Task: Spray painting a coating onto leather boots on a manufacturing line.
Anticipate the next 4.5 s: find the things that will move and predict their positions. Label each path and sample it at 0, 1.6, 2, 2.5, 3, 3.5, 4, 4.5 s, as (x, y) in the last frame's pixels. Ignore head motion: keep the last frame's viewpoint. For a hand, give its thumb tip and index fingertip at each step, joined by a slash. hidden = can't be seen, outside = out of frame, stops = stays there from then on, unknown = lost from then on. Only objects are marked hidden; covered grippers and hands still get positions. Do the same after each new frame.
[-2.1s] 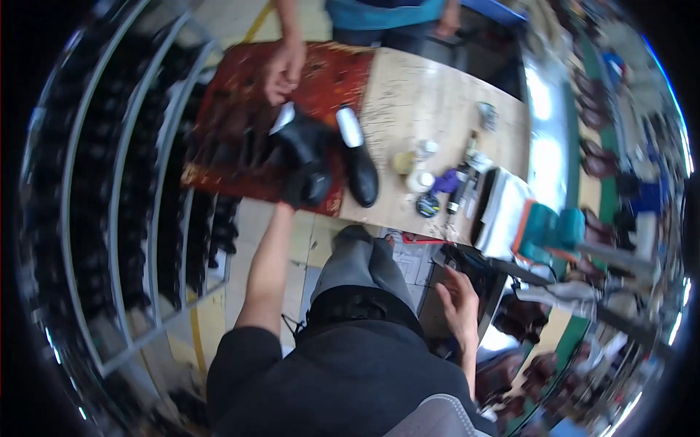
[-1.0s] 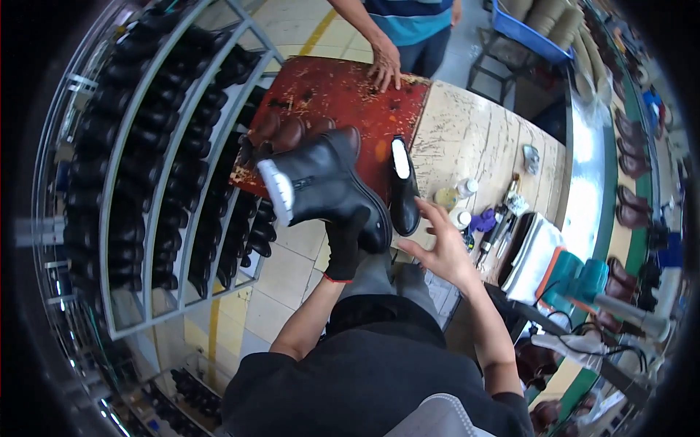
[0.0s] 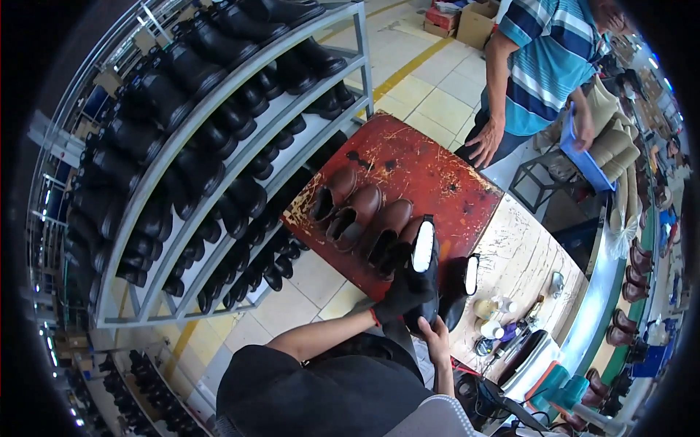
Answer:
black boot with white lining: (421, 279) (296, 157) (267, 132) (284, 138) (273, 136) (257, 133) (254, 141) (241, 154)
black boot with white lining: (458, 290) (326, 129) (301, 99) (312, 106) (299, 102) (306, 120) (288, 128) (256, 131)
left hand: (430, 303)/(419, 264) (255, 130)/(258, 116) (239, 134)/(247, 115) (266, 111)/(275, 96) (253, 133)/(256, 119) (264, 143)/(254, 111) (242, 114)/(236, 101) (236, 138)/(225, 120)
right hand: (421, 321)/(423, 313) (301, 126)/(323, 108) (267, 114)/(292, 97) (277, 132)/(299, 112) (258, 118)/(286, 106) (302, 97)/(311, 84) (277, 96)/(286, 84) (253, 106)/(275, 78)

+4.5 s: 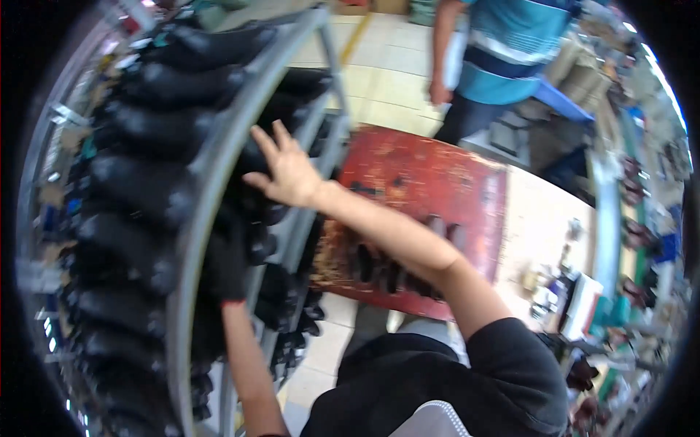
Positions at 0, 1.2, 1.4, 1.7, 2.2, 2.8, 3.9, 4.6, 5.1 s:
left hand: (240, 223)/(214, 205) (513, 387)/(534, 375) (522, 398)/(536, 392) (532, 407)/(543, 402) (559, 407)/(563, 400) (571, 392)/(561, 399) (557, 410)/(555, 412) (557, 417)/(556, 419) (555, 417)/(553, 420)
right hand: (249, 179)/(260, 129) (483, 414)/(491, 409) (480, 423)/(485, 422) outside/(504, 436) outside (553, 435)/(543, 430) outside outside outside

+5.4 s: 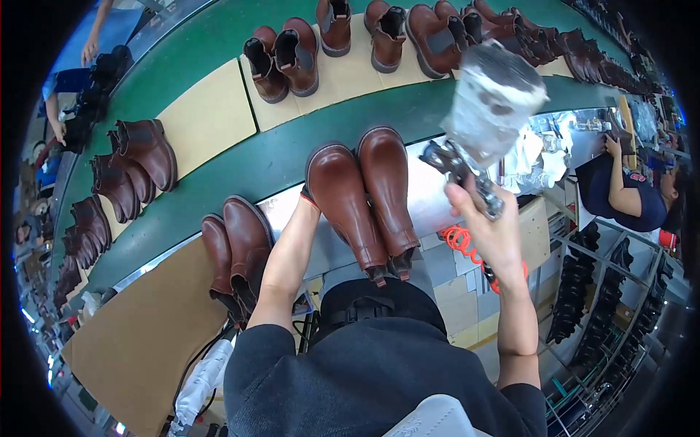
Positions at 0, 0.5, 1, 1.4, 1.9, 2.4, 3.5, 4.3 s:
spray gun with wrapped paint cup: (479, 140) (483, 144) (462, 137) (475, 134) (471, 136) (418, 130) (427, 129) (393, 123)
left hand: (347, 164)/(357, 155) (345, 157)/(358, 149) (345, 157)/(360, 149) (344, 154)/(360, 147) (344, 153)/(362, 147) (344, 151)/(363, 140) (344, 154)/(355, 145) (360, 155)/(371, 145)
right hand: (447, 194)/(455, 204) (448, 200)/(454, 198) (437, 195)/(451, 207) (442, 187)/(452, 202) (443, 182)/(446, 202) (402, 191)/(417, 167) (397, 195)/(404, 182) (376, 196)/(384, 176)

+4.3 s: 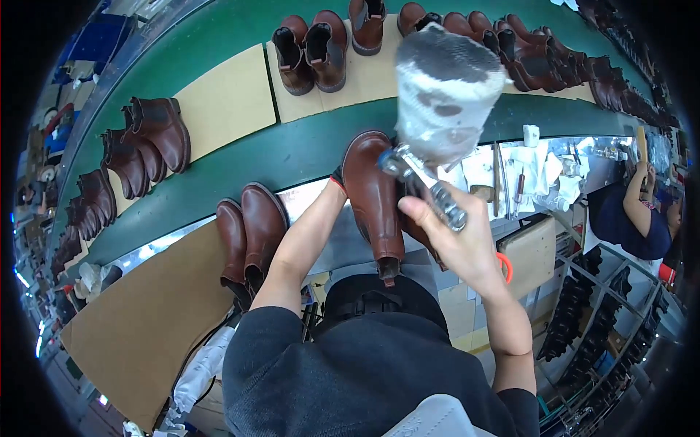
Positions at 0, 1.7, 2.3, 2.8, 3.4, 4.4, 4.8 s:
spray gun with wrapped paint cup: (435, 137) (474, 141) (457, 154) (428, 141) (482, 149) (483, 144) (482, 152)
left hand: (384, 157)/(396, 148) (376, 149)/(385, 140) (373, 149)/(385, 142) (381, 141)/(391, 127) (373, 154)/(381, 143) (371, 149)/(386, 141) (373, 146)/(390, 142)
right hand: (412, 209)/(418, 188) (440, 200)/(445, 194) (422, 219)/(428, 214) (402, 212)/(417, 182) (441, 205)/(449, 206) (447, 197)/(459, 178) (449, 209)/(462, 189)

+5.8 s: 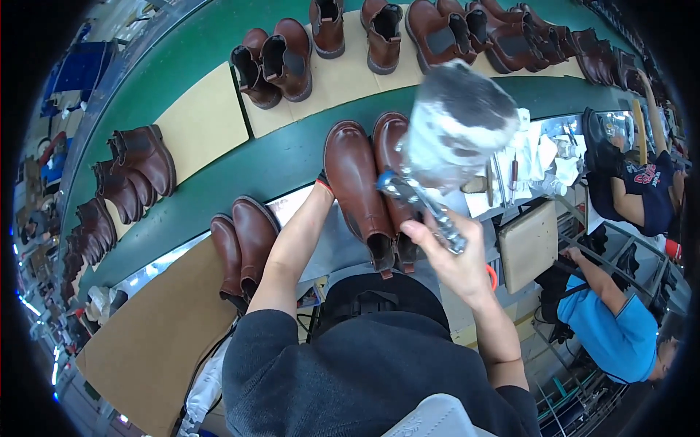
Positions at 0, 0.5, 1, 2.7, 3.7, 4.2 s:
pair of brown leather boots: (376, 188) (378, 191) (385, 190) (391, 190) (363, 173) (361, 170)
spray gun with wrapped paint cup: (443, 158) (464, 159) (490, 174) (463, 171) stops
left hand: (355, 148)/(364, 140) (346, 152)/(357, 143) (341, 157)/(353, 150) (323, 168)/(340, 163) (403, 224)/(363, 185) (411, 226)/(362, 189)
right hand: (411, 228)/(420, 204) (424, 225)/(435, 204) (450, 225)/(456, 217) (414, 186)/(421, 177) (409, 163)/(395, 170) (409, 164)/(405, 174)

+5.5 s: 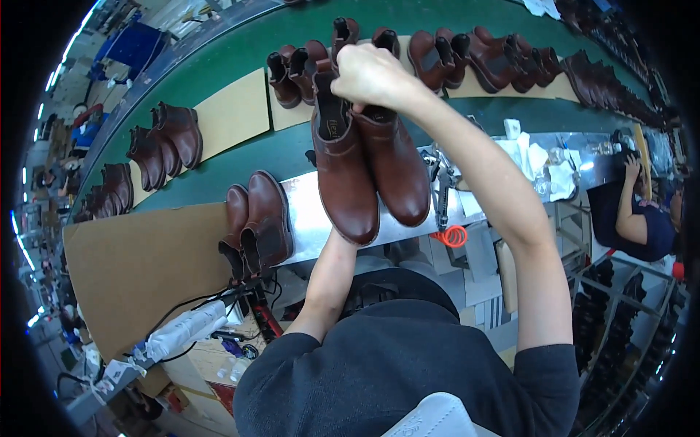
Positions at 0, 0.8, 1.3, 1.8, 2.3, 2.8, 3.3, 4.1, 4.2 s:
pair of brown leather boots: (366, 153) (315, 153) (321, 156) hidden hidden hidden hidden hidden hidden
spray gun with wrapped paint cup: (442, 175) (442, 144) (419, 116) (398, 112) (438, 114) (386, 125) (391, 127) (386, 124) (398, 114)
left hand: (344, 136)/(331, 110) (303, 161)/(290, 141) (304, 156)/(303, 142) unknown
right hand: (345, 85)/(354, 90) (416, 182)/(416, 180) (373, 174)/(388, 153) (368, 174)/(381, 175) (396, 172)/(406, 158) (356, 193)/(375, 165) (353, 208)/(366, 175) (356, 192)/(371, 164) (359, 191)/(375, 161)

